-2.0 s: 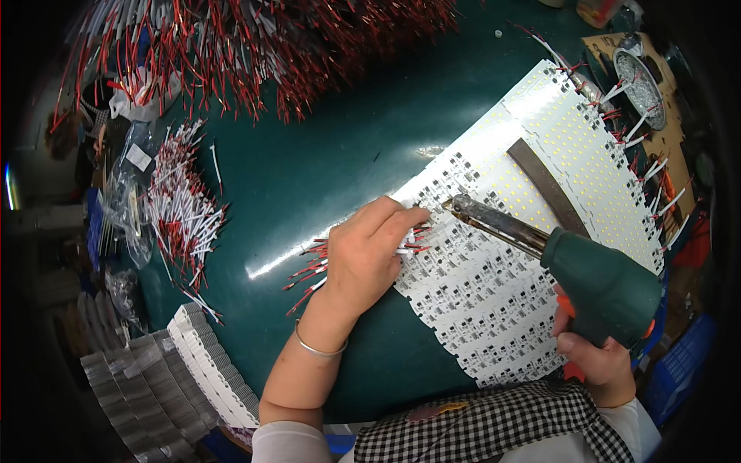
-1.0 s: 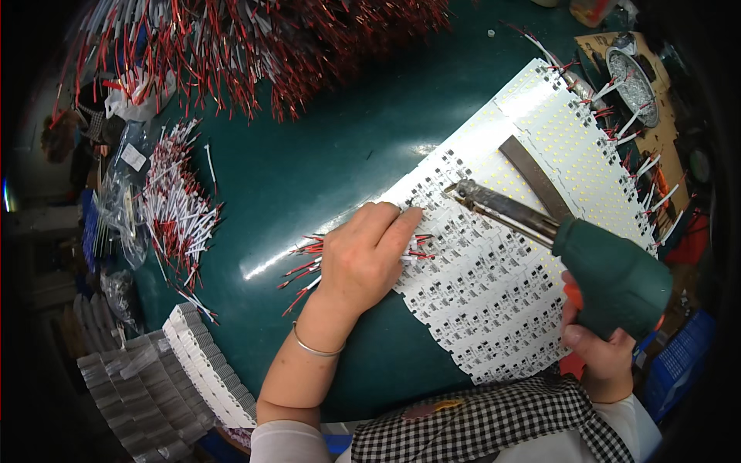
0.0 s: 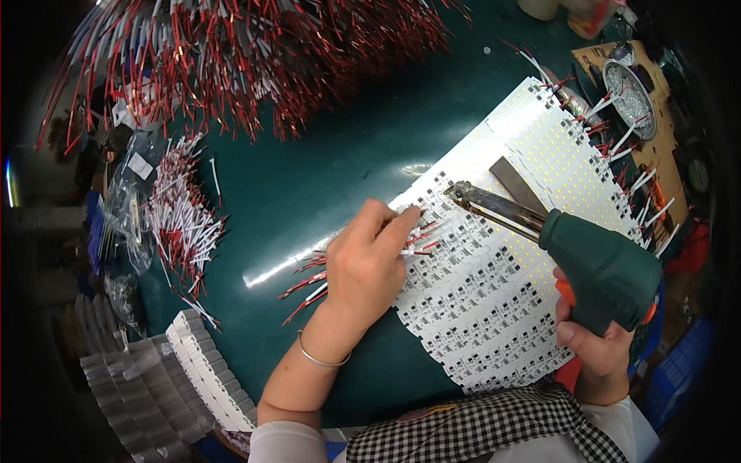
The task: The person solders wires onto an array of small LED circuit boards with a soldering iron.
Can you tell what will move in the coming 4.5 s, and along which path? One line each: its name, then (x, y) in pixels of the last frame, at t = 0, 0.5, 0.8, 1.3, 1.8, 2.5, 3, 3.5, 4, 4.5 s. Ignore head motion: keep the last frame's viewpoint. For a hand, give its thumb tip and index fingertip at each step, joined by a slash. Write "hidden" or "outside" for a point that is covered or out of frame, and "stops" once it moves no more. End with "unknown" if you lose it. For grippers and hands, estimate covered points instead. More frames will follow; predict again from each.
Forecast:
green soldering gun: (586, 257) (575, 258) (569, 258) (565, 258) (559, 260) (549, 266) (588, 262) (583, 273) (560, 279) (566, 284)
left hand: (382, 242)/(413, 211) (382, 244)/(412, 214) (381, 242)/(411, 216) (390, 241)/(411, 217) (382, 243)/(411, 217) (383, 240)/(412, 215) (389, 234)/(411, 212) (385, 241)/(417, 218) (393, 243)/(418, 220) (402, 243)/(419, 221)
right hand: (556, 333)/(574, 261) (544, 339)/(561, 267) (544, 340)/(555, 270) (541, 337)/(549, 273) (541, 332)/(545, 278) (539, 331)/(537, 288) (553, 338)/(571, 266) (550, 346)/(565, 281) (541, 341)/(540, 301) (544, 345)/(545, 306)

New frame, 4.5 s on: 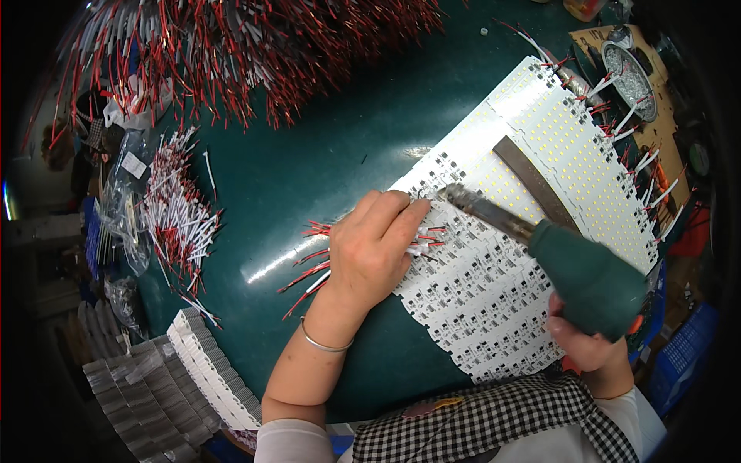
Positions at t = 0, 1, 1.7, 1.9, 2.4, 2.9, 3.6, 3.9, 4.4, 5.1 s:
green soldering gun: (574, 266) (612, 231) (585, 237) (574, 243) (561, 244) (600, 239) (586, 258) (573, 257) (622, 242) (627, 229)
left hand: (404, 228)/(421, 205) (384, 212)/(414, 184) (391, 220)/(421, 188) (391, 222)/(422, 187) (392, 224)/(423, 189) (394, 220)/(421, 187) (393, 219)/(429, 193) (394, 219)/(429, 194) (398, 219)/(429, 197) (397, 199)/(415, 178)
right hand: (554, 330)/(554, 289) (582, 312)/(595, 237) (560, 319)/(566, 251) (557, 314)/(558, 257) (552, 306)/(552, 267) (567, 315)/(586, 235) (559, 335)/(569, 269) (556, 320)/(558, 269) (585, 320)/(598, 249) (597, 312)/(607, 238)

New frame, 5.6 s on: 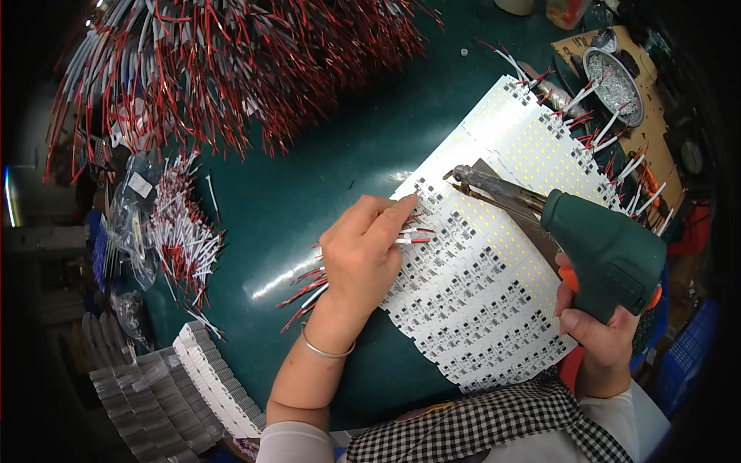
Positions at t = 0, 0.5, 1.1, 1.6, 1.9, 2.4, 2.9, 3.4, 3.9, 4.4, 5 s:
green soldering gun: (591, 240) (578, 238) (554, 242) (542, 245) (582, 239) (582, 262) (558, 262) (588, 254) (639, 279) (572, 328) (546, 322)
handful of red and white wires: (351, 260) (350, 259) (348, 259) (349, 258) (349, 258) (350, 257) (352, 261) (355, 261) (352, 283) (351, 319) (337, 323)
left hand: (386, 230)/(409, 198) (376, 228)/(404, 200) (380, 227)/(407, 200) (380, 225)/(406, 201) (380, 226)/(407, 202) (383, 226)/(417, 202) (395, 232)/(416, 204) (400, 230)/(418, 204) (383, 250)/(398, 224) (363, 316)/(364, 295) (356, 312)/(366, 300)
right hand: (559, 323)/(577, 247) (551, 322)/(563, 251) (542, 319)/(537, 264) (535, 308)/(533, 278) (550, 323)/(559, 253) (552, 342)/(562, 270) (543, 329)/(540, 283) (552, 327)/(560, 268) (598, 350)/(615, 282) (541, 392)/(560, 329) (516, 381)/(518, 330)

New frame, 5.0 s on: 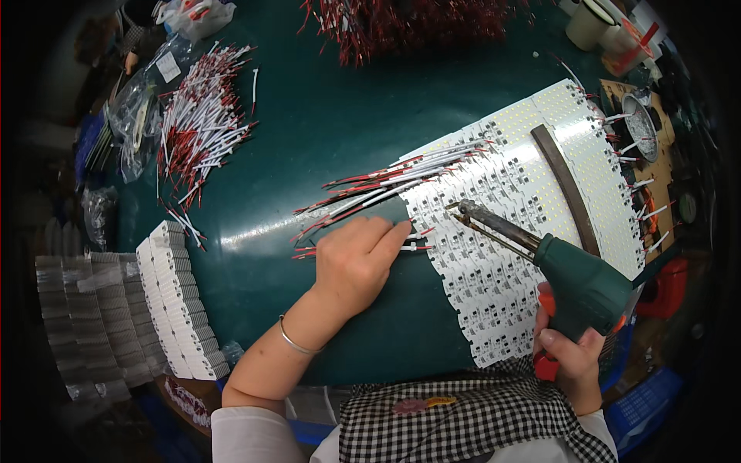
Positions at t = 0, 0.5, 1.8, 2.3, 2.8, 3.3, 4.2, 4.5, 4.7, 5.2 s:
green soldering gun: (575, 277) (572, 269) (526, 268) (547, 264) (563, 277) (531, 285) (542, 284) (572, 278) (585, 277) (580, 273)
left hand: (384, 239)/(405, 224) (384, 241)/(406, 224) (375, 238)/(406, 220) (376, 238)/(407, 221) (378, 231)/(405, 221) (387, 238)/(407, 229) (389, 238)/(408, 229) (388, 240)/(410, 228) (391, 235)/(413, 222) (381, 221)/(410, 199)
right hand: (542, 336)/(548, 284) (539, 330)/(547, 273) (512, 318)/(513, 290) (523, 322)/(524, 278) (534, 338)/(538, 282) (515, 337)/(511, 315) (519, 341)/(519, 304) (539, 344)/(546, 285) (550, 344)/(561, 281) (553, 331)/(556, 281)

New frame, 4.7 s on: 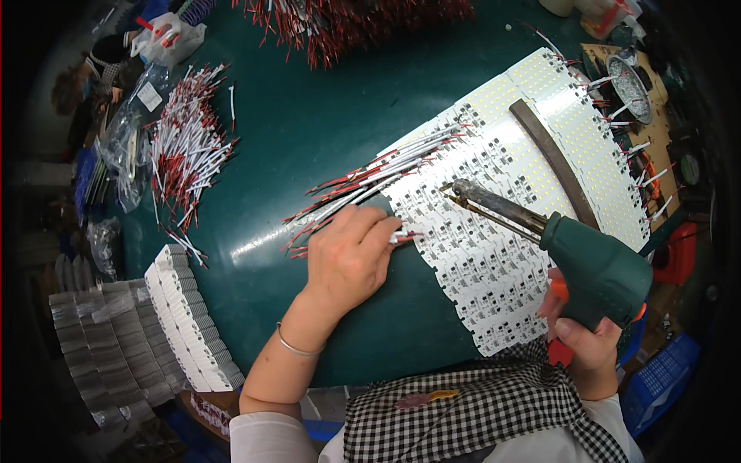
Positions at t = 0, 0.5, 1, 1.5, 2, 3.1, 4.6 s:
green soldering gun: (585, 257) (579, 253) (549, 254) (538, 250) (537, 253) (540, 248) (556, 264)
left hand: (380, 233)/(399, 218) (367, 221)/(391, 196) (376, 231)/(400, 212) (369, 232)/(398, 211) (371, 227)/(397, 212) stops
right hand: (552, 331)/(560, 262) (554, 317)/(554, 264) (538, 319)/(533, 268) (527, 310)/(523, 264) (527, 313)/(522, 264) (527, 306)/(524, 271) (534, 325)/(534, 283)

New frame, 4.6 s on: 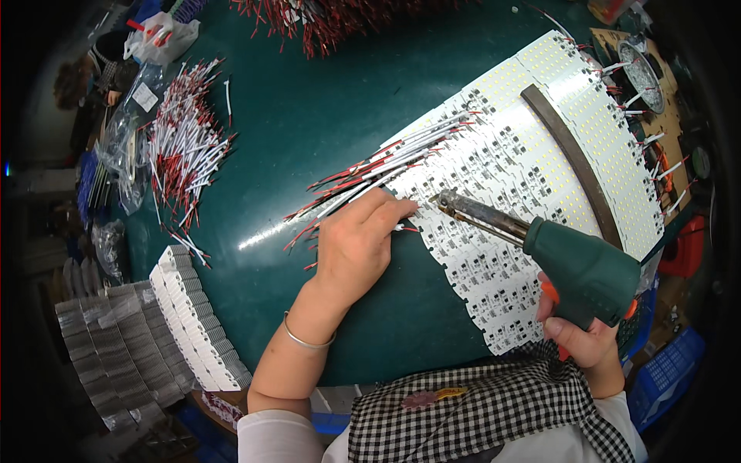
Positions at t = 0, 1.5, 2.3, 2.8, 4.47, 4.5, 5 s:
green soldering gun: (570, 260) (632, 244) (587, 246) (575, 247) (578, 253) (578, 255) (561, 259)
left hand: (377, 219)/(405, 205) (390, 220)/(399, 185) (385, 212)/(413, 198) (391, 214)/(414, 197) (396, 207)/(415, 196) (396, 206)/(415, 196) (399, 211)/(418, 203)
right hand: (546, 325)/(546, 280) (596, 316)/(613, 244) (562, 323)/(569, 255) (554, 322)/(557, 262) (553, 325)/(557, 261) (553, 326)/(556, 264) (543, 320)/(541, 274)

